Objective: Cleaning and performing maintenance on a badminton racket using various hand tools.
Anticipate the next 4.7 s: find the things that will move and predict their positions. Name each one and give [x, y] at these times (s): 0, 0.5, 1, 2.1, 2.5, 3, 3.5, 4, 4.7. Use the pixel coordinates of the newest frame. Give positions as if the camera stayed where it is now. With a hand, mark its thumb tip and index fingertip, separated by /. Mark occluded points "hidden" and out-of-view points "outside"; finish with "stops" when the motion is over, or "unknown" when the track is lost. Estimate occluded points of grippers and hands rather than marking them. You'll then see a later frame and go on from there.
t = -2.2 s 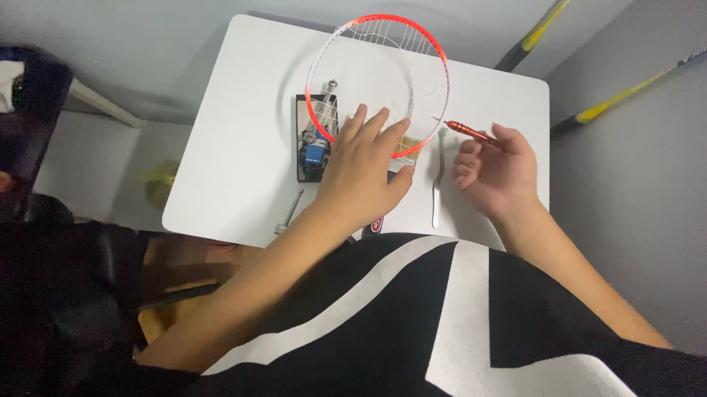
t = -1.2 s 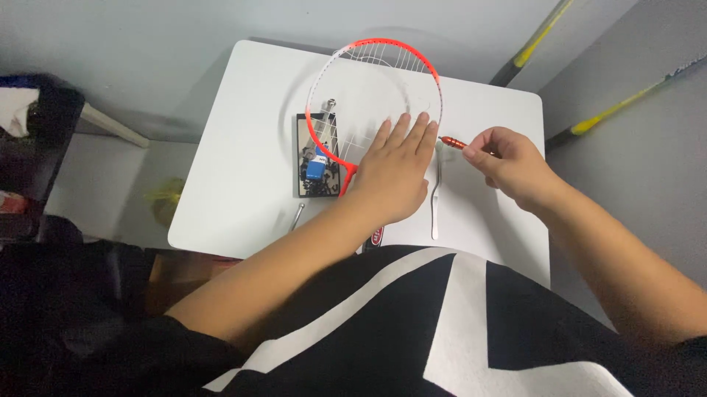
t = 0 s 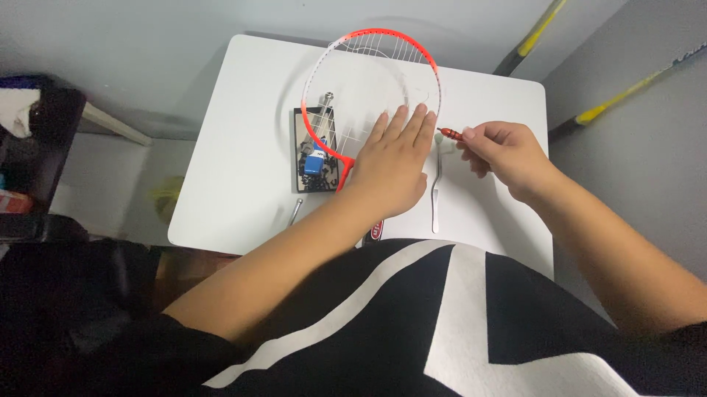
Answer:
right hand: [464, 139]/[463, 145] [461, 142]/[460, 144] [458, 141]/[455, 146] [456, 147]/[459, 145] [464, 133]/[462, 142] [489, 138]/[482, 127] [498, 157]/[489, 157] [496, 149]/[486, 148] [502, 153]/[486, 151]

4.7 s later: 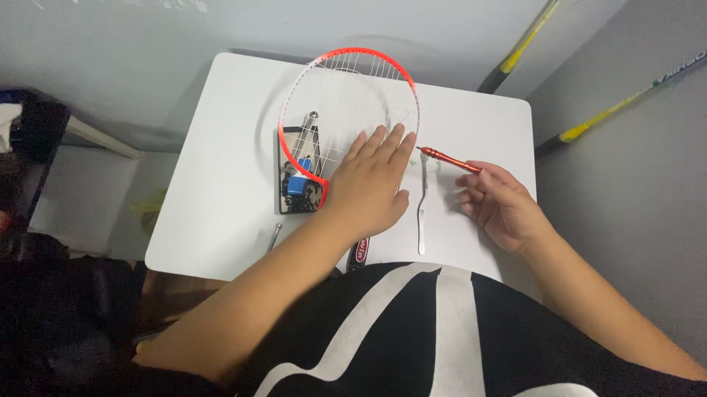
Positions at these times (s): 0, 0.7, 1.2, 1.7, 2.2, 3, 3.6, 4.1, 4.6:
red precision screwdriver: [451, 160] [450, 158] [447, 158] [475, 157] [461, 159] [466, 148] [458, 152] [460, 150] [453, 149]
metal tweezers: [421, 206] [421, 206] [421, 206] [421, 206] [421, 206] [432, 187] [427, 193] stops
small green putty lump: [423, 157] [423, 157] [423, 157] [423, 157] [423, 157] [433, 132] [423, 138] stops
right hand: [486, 170]/[470, 168] [487, 164]/[473, 175] [480, 162]/[468, 163] [510, 152]/[497, 170] [489, 153]/[479, 168] [493, 153]/[482, 170] [490, 152]/[478, 172] [493, 151]/[480, 172] [481, 152]/[471, 169]

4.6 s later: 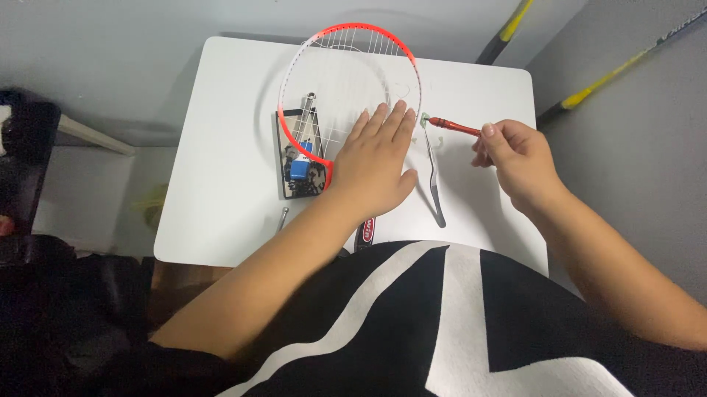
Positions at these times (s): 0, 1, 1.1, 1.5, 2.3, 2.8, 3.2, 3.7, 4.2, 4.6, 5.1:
red precision screwdriver: [457, 127] [462, 128] [468, 130] [483, 132] [456, 108] [465, 109] [448, 146] [486, 146] [522, 132] [536, 123] [515, 145]
metal tweezers: [432, 172] [435, 177] [440, 179] [458, 198] [426, 198] [426, 198] [426, 198] [437, 176] [472, 155] [485, 149] [495, 167]
small green putty lump: [424, 118] [430, 121] [436, 124] [464, 148] [431, 153] [408, 158] [408, 158] [408, 153] [428, 143] [435, 144] [435, 144]
left hand: [409, 172]/[408, 112] [411, 171]/[396, 94] [411, 171]/[397, 95] [410, 171]/[407, 104] [427, 162]/[424, 159] [405, 146]/[405, 121] [399, 142]/[389, 113] [398, 141]/[389, 119] [398, 142]/[388, 123] stops
right hand: [486, 128]/[476, 146] [479, 136]/[485, 134] [486, 136]/[491, 134] [492, 127]/[492, 120] [464, 96]/[472, 89] [497, 91]/[502, 91] [464, 164]/[446, 164] [469, 160]/[449, 170] [506, 143]/[490, 148] [511, 137]/[511, 143] [493, 174]/[508, 173]

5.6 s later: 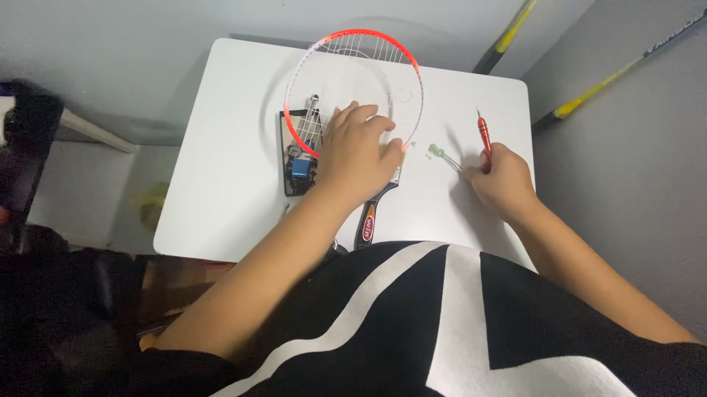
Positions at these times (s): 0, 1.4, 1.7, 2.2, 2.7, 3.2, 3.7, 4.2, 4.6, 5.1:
red precision screwdriver: [486, 139] [472, 128] [502, 107] [509, 130] [460, 112] [453, 108] [454, 109] [453, 108] [463, 78] [396, 40]
metal tweezers: [463, 171] [447, 160] [475, 136] [482, 167] [468, 186] stops
small green putty lump: [435, 150] [430, 130] [457, 111] [473, 120] hidden hidden hidden hidden hidden hidden
right hand: [466, 172]/[484, 170] [451, 160]/[469, 161] [478, 139]/[492, 138] [488, 151]/[504, 158] [468, 116]/[460, 130] [458, 108]/[454, 122] [463, 102]/[458, 114] [463, 98]/[456, 105] [475, 82]/[468, 86] [403, 42]/[397, 35]

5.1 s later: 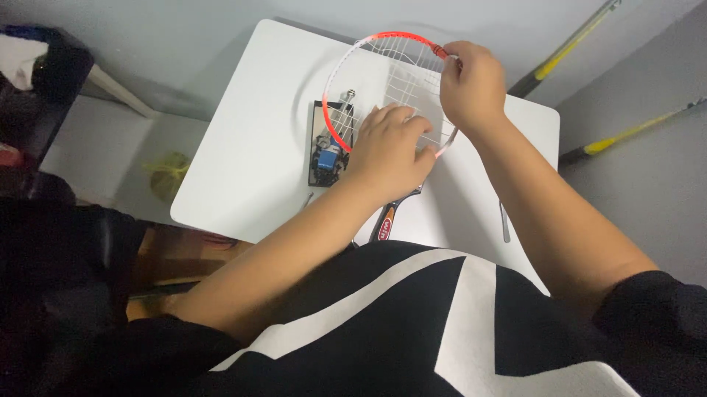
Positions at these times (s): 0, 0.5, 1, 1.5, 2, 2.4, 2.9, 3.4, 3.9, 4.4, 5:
red precision screwdriver: [445, 55] [446, 57] [436, 63] [436, 60] [436, 62] [435, 61] [438, 57] [411, 89] [317, 102] [312, 120] [319, 120]
metal tweezers: [503, 215] [503, 215] [503, 215] [503, 215] [503, 215] [503, 215] [503, 215] [503, 215] [503, 215] [506, 177] [511, 201]
left hand: [431, 151]/[426, 128] [430, 150]/[425, 129] [428, 140]/[421, 118] [430, 146]/[420, 124] [431, 146]/[421, 123] [431, 144]/[421, 125] [430, 144]/[420, 126] [417, 100]/[418, 109] [324, 106]/[317, 104] [323, 127]/[314, 110] [321, 123]/[311, 111]
right hand: [452, 58]/[447, 50] [453, 59]/[448, 54] [442, 64]/[445, 58] [436, 60]/[444, 67] [432, 64]/[444, 64] [430, 64]/[445, 64] [433, 58]/[447, 68] [422, 131]/[415, 99] [466, 179]/[450, 182] [483, 197]/[509, 183] [492, 203]/[497, 197]

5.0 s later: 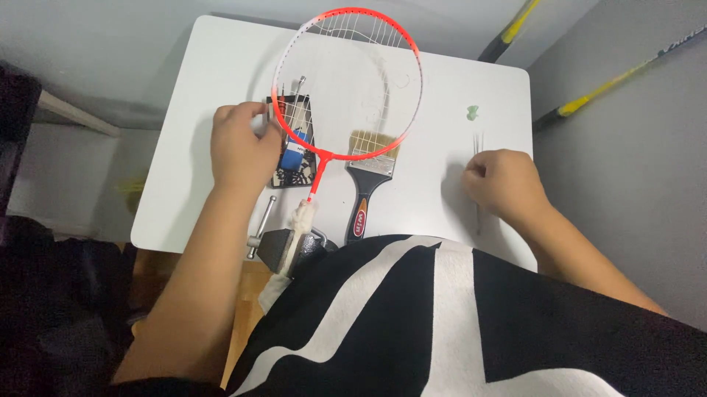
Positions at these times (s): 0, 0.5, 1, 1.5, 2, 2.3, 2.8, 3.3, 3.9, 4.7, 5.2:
red precision screwdriver: [273, 119] [282, 136] [260, 94] [229, 37] [343, 17] [348, 20] [342, 21] [344, 22] [346, 23] [363, 23] [363, 23]
metal tweezers: [478, 176] [471, 177] [466, 165] [459, 96] [451, 15] [431, 33] [424, 39] [421, 39] [420, 42] [405, 45] [406, 48]
left hand: [276, 121]/[263, 110] [270, 115]/[263, 105] [280, 119]/[269, 121] [231, 43]/[227, 37] [360, 6]/[352, 5] [364, 15]/[360, 11] [358, 18]/[356, 16] [360, 20]/[357, 17] [364, 20]/[359, 16] [364, 8]/[353, 10] [364, 16]/[355, 10]
right hand: [467, 177]/[473, 169] [482, 172]/[505, 156] [457, 178]/[458, 165] [554, 3]/[552, 9] outside outside [412, 22]/[410, 21] [406, 25]/[402, 24] [403, 27]/[401, 26] [393, 33]/[393, 26] [392, 34]/[391, 27]

